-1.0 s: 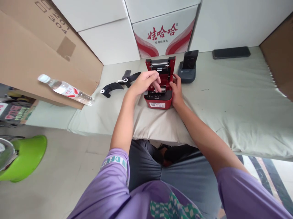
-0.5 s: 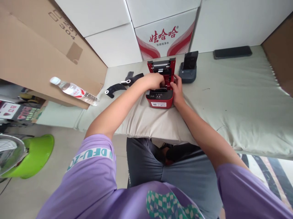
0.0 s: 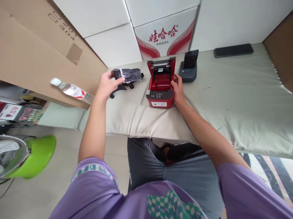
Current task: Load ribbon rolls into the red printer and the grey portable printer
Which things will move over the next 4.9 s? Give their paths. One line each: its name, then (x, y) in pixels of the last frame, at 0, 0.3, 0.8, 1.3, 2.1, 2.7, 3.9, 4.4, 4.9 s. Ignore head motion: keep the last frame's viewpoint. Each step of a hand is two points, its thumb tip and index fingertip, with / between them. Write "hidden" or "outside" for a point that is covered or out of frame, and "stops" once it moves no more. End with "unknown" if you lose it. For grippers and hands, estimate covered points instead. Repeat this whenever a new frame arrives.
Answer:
thin black ribbon roll: (125, 75) (120, 91) (119, 95) hidden hidden (121, 96) stops
black ribbon roll with white core: (134, 80) (134, 80) (134, 80) (133, 80) (147, 78) (163, 84) (160, 93) (158, 93) (158, 87)
left hand: (126, 79)/(120, 76) (121, 95)/(116, 92) (122, 98)/(116, 94) (133, 86)/(128, 83) (145, 76)/(146, 72) (164, 89)/(168, 84) (156, 88)/(161, 90) (150, 93)/(153, 90) (147, 83)/(150, 80)
right hand: (172, 81)/(173, 74) (172, 81)/(173, 75) (172, 81)/(172, 74) (172, 81)/(173, 74) (172, 82)/(173, 75) (172, 81)/(173, 75) (171, 80)/(172, 66) unknown

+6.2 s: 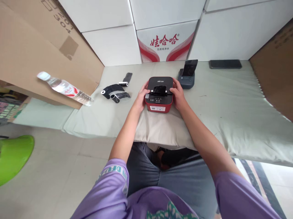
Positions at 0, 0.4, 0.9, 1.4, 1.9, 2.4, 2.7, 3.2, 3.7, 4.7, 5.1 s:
red printer with black lid: (159, 96) (160, 95) (157, 70) stops
grey portable printer: (187, 78) (187, 78) (187, 78) (187, 78) (186, 77) (159, 101) stops
left hand: (150, 90)/(152, 81) (149, 91)/(151, 82) (147, 73)/(149, 62) (146, 71)/(149, 66) (152, 90)/(152, 85) (149, 91)/(153, 90) (147, 109)/(152, 97) (147, 110)/(143, 92) (148, 110)/(152, 98) (146, 108)/(150, 98) (146, 109)/(150, 97)
right hand: (169, 88)/(170, 78) (170, 88)/(171, 81) (153, 81)/(161, 63) (159, 77)/(166, 64) (177, 84)/(194, 72) (151, 109)/(168, 93) (150, 110)/(165, 95) (148, 109)/(165, 96) (150, 110)/(166, 95) (151, 110)/(171, 94) (150, 109)/(170, 94)

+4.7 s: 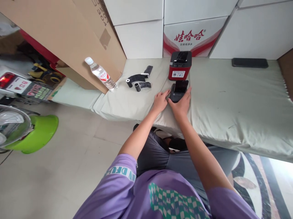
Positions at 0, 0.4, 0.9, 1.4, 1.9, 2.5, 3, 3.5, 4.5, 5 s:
left hand: (164, 98)/(169, 90) (165, 99)/(169, 89) (168, 98)/(170, 89) (167, 98)/(171, 90) (167, 99)/(170, 89) (167, 97)/(171, 90) (166, 97)/(171, 89) (167, 97)/(174, 89) (174, 85)/(178, 88) (174, 85)/(179, 85)

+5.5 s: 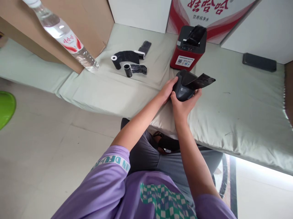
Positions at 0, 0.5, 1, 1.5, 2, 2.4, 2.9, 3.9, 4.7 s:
grey portable printer: (185, 86) (186, 85) (186, 86) (187, 86) (187, 86) (183, 85) (183, 86) (185, 91) (183, 91)
left hand: (178, 76)/(181, 80) (178, 76)/(182, 79) (179, 75)/(180, 81) (179, 77)/(181, 82) (180, 76)/(181, 81) (175, 75)/(179, 77) (175, 77)/(178, 78) (176, 79)/(177, 85) (170, 87)/(176, 86)
right hand: (174, 93)/(197, 85) (174, 93)/(194, 85) (174, 94)/(193, 86) (174, 94)/(193, 87) (174, 94)/(194, 87) (182, 97)/(185, 93) (190, 97)/(189, 84) (193, 89)/(192, 79) (194, 86)/(194, 78)

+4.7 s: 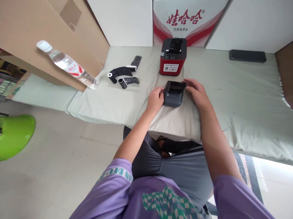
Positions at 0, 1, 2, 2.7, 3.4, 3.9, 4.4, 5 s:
left hand: (161, 93)/(167, 90) (160, 94)/(168, 90) (161, 95)/(168, 95) (160, 96)/(168, 92) (167, 90)/(170, 86) (166, 89)/(166, 86) (166, 91)/(168, 88) (159, 98)/(168, 91)
right hand: (182, 88)/(182, 81) (177, 99)/(191, 74) (175, 104)/(188, 75) (175, 104)/(190, 75) (174, 105)/(189, 73) (174, 105)/(188, 73) (174, 106)/(188, 73) (175, 103)/(188, 75)

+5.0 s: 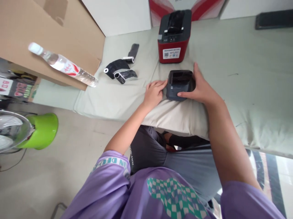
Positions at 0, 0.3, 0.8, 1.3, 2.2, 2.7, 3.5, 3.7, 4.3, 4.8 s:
left hand: (159, 90)/(170, 81) (158, 89)/(167, 81) (158, 88)/(168, 82) (159, 89)/(170, 86) (161, 89)/(171, 84) (163, 87)/(174, 80) (163, 90)/(169, 86) (163, 92)/(170, 87) (166, 89)/(168, 83) (165, 87)/(168, 84)
right hand: (176, 96)/(193, 58) (176, 95)/(194, 59) (177, 95)/(195, 59) (177, 95)/(194, 59) (177, 95)/(196, 60) (177, 95)/(192, 60) (178, 94)/(190, 63) (179, 94)/(189, 65) (179, 92)/(189, 65) (182, 92)/(188, 65)

